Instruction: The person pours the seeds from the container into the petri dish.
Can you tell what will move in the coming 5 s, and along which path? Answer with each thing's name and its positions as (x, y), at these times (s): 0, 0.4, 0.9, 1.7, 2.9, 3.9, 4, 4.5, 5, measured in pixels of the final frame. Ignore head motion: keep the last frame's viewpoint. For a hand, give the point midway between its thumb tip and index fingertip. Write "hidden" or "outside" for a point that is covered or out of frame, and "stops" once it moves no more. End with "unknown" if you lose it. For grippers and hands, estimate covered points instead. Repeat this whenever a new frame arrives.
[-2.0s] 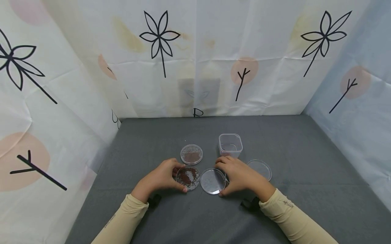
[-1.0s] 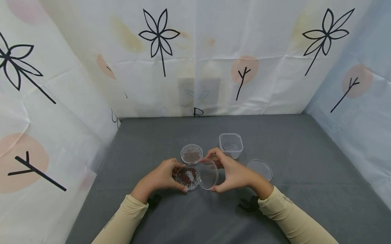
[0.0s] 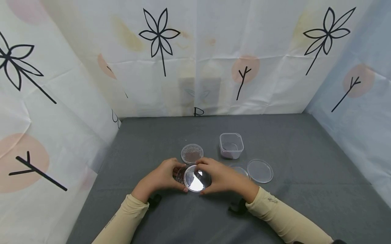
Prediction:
clear round petri dish lid: (197, 178) (195, 177) (191, 178) (189, 178) stops
clear square plastic seed container: (232, 146) (232, 146) (232, 146) (232, 146) (232, 146) (236, 141) (238, 141) (248, 145) (252, 153)
left hand: (187, 179) (187, 179) (187, 180) (187, 180) (228, 178) (238, 176) stops
right hand: (196, 184) (194, 183) (190, 183) (190, 183) (235, 142) (238, 140) (240, 141) (250, 145) (256, 154)

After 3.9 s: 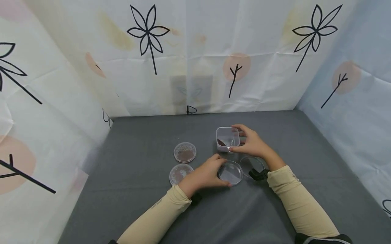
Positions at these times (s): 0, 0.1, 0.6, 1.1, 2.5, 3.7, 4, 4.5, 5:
clear square plastic seed container: (228, 139) (230, 139) (239, 143) (243, 151) (238, 155) (236, 156) (239, 152) (239, 140) (230, 139)
right hand: (230, 138) (232, 139) (242, 143) (247, 152) (238, 159) (237, 159) (242, 153) (243, 140) (233, 137)

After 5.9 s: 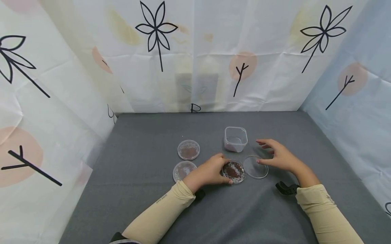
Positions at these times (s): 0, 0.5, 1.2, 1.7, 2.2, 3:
clear round petri dish lid: (255, 167) (256, 167) (263, 159) (253, 162) (241, 171) (236, 171)
right hand: (256, 151) (260, 167) (264, 157) (248, 162) (237, 172) (233, 176)

